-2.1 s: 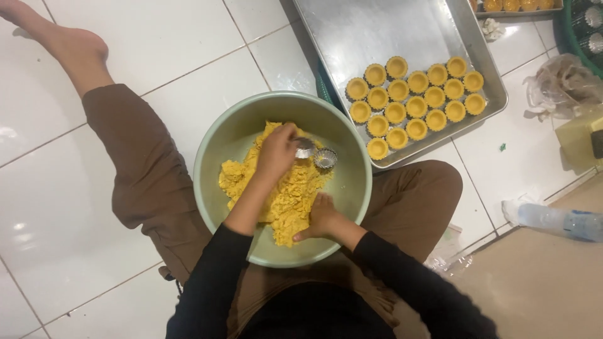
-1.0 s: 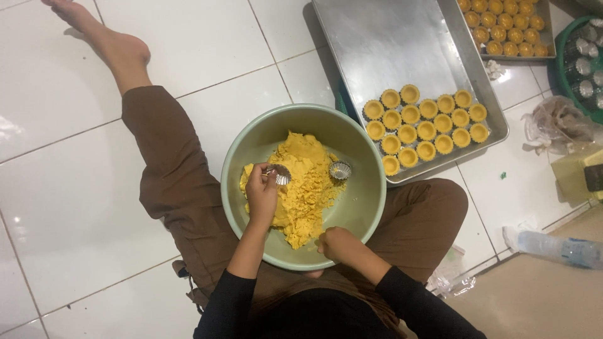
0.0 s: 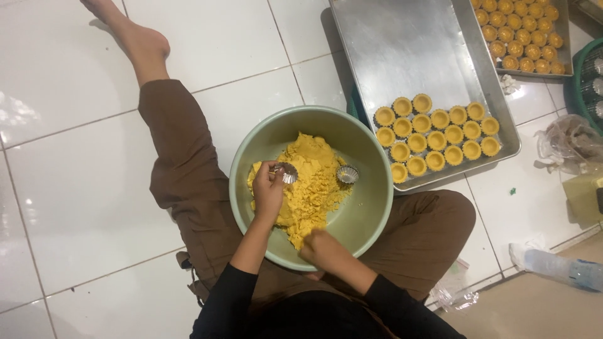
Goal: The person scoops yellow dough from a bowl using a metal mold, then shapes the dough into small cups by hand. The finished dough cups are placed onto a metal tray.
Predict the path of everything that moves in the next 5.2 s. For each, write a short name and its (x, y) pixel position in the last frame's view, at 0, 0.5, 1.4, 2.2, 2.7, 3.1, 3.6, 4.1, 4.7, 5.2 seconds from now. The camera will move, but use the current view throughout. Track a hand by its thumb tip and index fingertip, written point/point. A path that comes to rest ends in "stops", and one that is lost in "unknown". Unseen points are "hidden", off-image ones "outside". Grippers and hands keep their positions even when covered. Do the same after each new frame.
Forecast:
fluted metal tart mold: (285, 173) (280, 171) (279, 171) (284, 183) (290, 184) (296, 184) (304, 185) (318, 192) stops
piece of yellow dough: (323, 249) (324, 247) hidden (319, 247) (314, 228) (310, 211) (304, 185) (318, 190) stops
left hand: (278, 170)/(281, 166) (274, 170)/(276, 166) (275, 169)/(275, 165) (281, 180)/(280, 169) (295, 178)/(324, 181) (293, 174)/(314, 178) (277, 169)/(305, 173) (321, 187)/(311, 187) (314, 193)/(310, 185) (318, 195)/(312, 189)
right hand: (302, 254)/(303, 249) (319, 256)/(314, 247) (333, 243)/(347, 242) (318, 250)/(323, 252) (302, 210)/(304, 170) (303, 183)/(298, 167) (309, 191)/(318, 175) (321, 193)/(327, 180) (319, 197)/(323, 185) (322, 198)/(322, 187)

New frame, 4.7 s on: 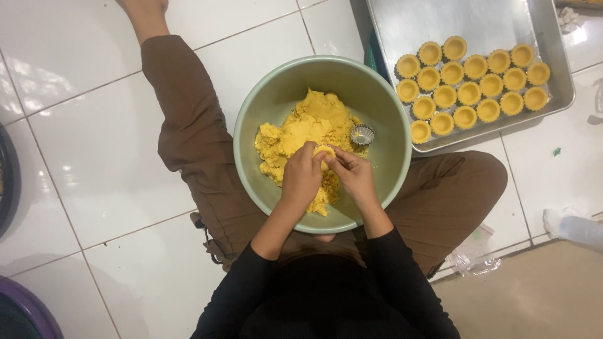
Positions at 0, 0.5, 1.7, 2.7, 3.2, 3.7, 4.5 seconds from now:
left hand: (321, 154)/(317, 145) (325, 157)/(319, 150) (332, 159)/(323, 153) (328, 159)/(323, 155) stops

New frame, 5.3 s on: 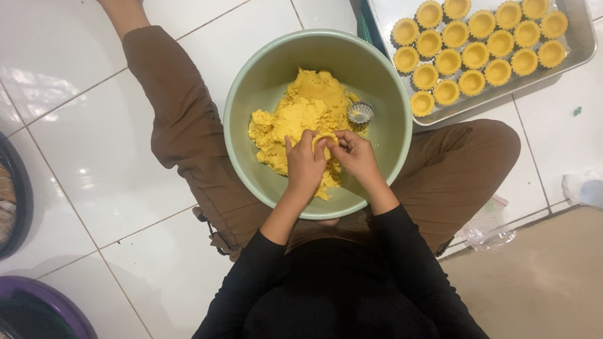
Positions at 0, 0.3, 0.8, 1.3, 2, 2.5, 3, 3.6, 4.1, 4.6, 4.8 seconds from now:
fluted metal tart mold: (325, 145) (326, 146) (324, 145) (326, 147) (323, 148) (308, 143) (301, 149) (297, 147) (301, 148) (302, 145) (305, 144)
piece of yellow dough: (325, 144) (326, 145) (324, 144) (326, 146) (323, 147) (308, 143) (301, 149) (297, 147) (301, 148) (302, 145) (305, 144)
left hand: (324, 142)/(319, 137) (323, 145)/(321, 140) (322, 142)/(319, 136) (325, 144)/(324, 142) (321, 141)/(317, 139) (316, 146)/(310, 135) (309, 151)/(305, 136) (304, 145)/(300, 135) (303, 140)/(302, 132) (305, 140)/(304, 131) (307, 137)/(310, 128)
right hand: (333, 145)/(329, 136) (332, 144)/(330, 137) (331, 147)/(328, 137) (332, 145)/(328, 137) (330, 147)/(327, 134) (301, 158)/(295, 129) (301, 147)/(301, 125) (301, 137)/(299, 125) (313, 127)/(315, 113) (327, 110)/(323, 103) (318, 127)/(315, 116)

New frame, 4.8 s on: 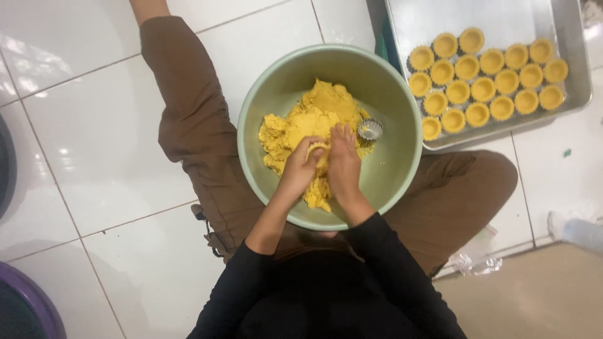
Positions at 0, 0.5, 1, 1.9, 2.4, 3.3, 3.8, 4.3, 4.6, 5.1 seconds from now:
fluted metal tart mold: (318, 154) (318, 154) (317, 153) (315, 152) (323, 157) (339, 167) (335, 162) (331, 157) (327, 157) (335, 170)
piece of yellow dough: (318, 154) (318, 154) (317, 153) (315, 152) (323, 157) (339, 167) (335, 162) (331, 157) (327, 157) (335, 170)
left hand: (323, 148)/(325, 140) (324, 152)/(325, 141) (306, 140)/(313, 138) (320, 148)/(321, 140) (306, 130)/(327, 128) (333, 144)/(345, 147) (342, 139)/(361, 145) (320, 136)/(322, 140) (309, 138)/(314, 138) (319, 136)/(340, 154)
right hand: (334, 140)/(330, 128) (308, 162)/(307, 148) (305, 172)/(302, 158) (331, 142)/(331, 129) (299, 179)/(305, 127) (345, 149)/(346, 126) (346, 196)/(311, 144) (337, 156)/(353, 138) (355, 157)/(339, 135) (384, 148)/(322, 119)

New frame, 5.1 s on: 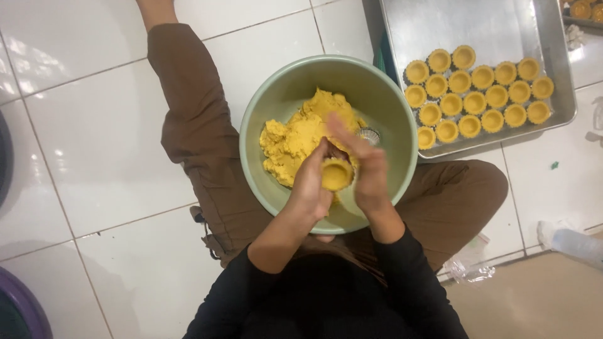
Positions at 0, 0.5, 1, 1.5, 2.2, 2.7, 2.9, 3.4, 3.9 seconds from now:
fluted metal tart mold: (335, 174) (342, 174) (349, 174) (331, 185) (330, 169) stops
piece of yellow dough: (335, 174) (342, 174) (349, 174) (331, 185) (330, 169) stops
left hand: (321, 141)/(340, 158) (337, 140)/(350, 151) (341, 146)/(355, 151) (318, 145)/(340, 154) (327, 170)/(333, 147) (328, 168)/(335, 149) (324, 165)/(333, 147) (326, 161)/(329, 148) (296, 141)/(313, 152)
right hand: (384, 151)/(325, 124) (323, 200)/(319, 146) (411, 162)/(345, 125) (343, 199)/(309, 154) (339, 167)/(342, 156) (338, 164)/(338, 157) (337, 164)/(337, 156) (336, 169)/(337, 153) (394, 156)/(353, 135)

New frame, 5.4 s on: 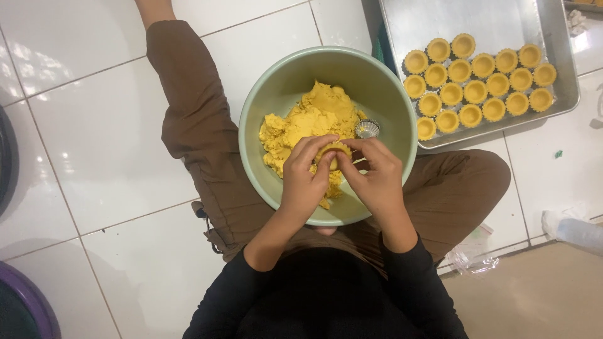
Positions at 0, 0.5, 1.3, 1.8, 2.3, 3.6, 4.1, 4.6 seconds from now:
fluted metal tart mold: (334, 155) (332, 157) (363, 142) (491, 38) (486, 34) stops
piece of yellow dough: (334, 155) (332, 157) (363, 142) (492, 36) (486, 34) stops
fluted metal tart mold: (367, 130) (367, 130) (367, 130) (370, 128) (368, 127) (296, 111) stops
left hand: (331, 153)/(338, 135) (338, 171)/(331, 145) (325, 114)/(350, 126) (371, 140)/(370, 126) (363, 138)/(364, 138) (296, 108)/(293, 110) stops
right hand: (340, 155)/(343, 142) (342, 161)/(344, 134) (354, 156)/(351, 126) (477, 29)/(491, 42) (315, 209)/(346, 170) (315, 187)/(343, 173) (316, 200)/(333, 180) (330, 199)/(337, 201)

